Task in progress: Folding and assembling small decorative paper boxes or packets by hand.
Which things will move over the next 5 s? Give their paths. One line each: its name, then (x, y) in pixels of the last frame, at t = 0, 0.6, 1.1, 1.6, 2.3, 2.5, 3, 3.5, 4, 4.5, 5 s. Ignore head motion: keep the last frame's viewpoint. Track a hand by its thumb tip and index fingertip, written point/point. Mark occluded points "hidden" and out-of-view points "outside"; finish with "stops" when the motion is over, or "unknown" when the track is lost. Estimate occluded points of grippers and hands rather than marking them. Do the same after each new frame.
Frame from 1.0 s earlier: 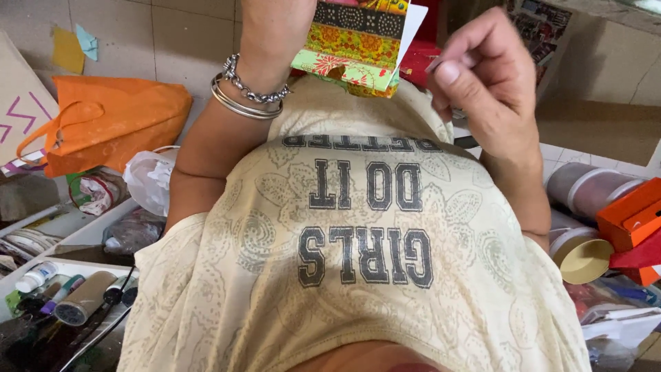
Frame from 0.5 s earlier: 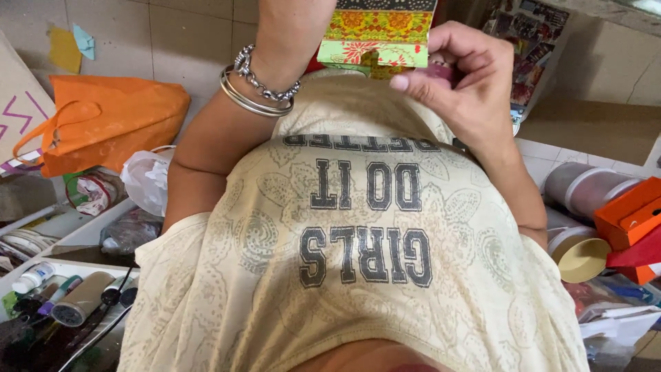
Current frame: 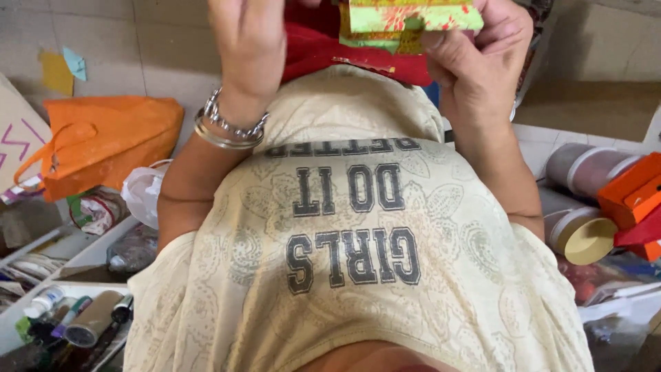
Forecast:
colorful Buddha-print paper packet: (405, 21) outside outside outside outside outside outside outside outside outside outside
right hand: (427, 32)/(441, 26) (441, 15)/(451, 11) (471, 1)/(493, 6) (420, 6)/outside outside outside (446, 2)/outside outside/(511, 4) outside/(520, 6) (458, 13)/outside outside

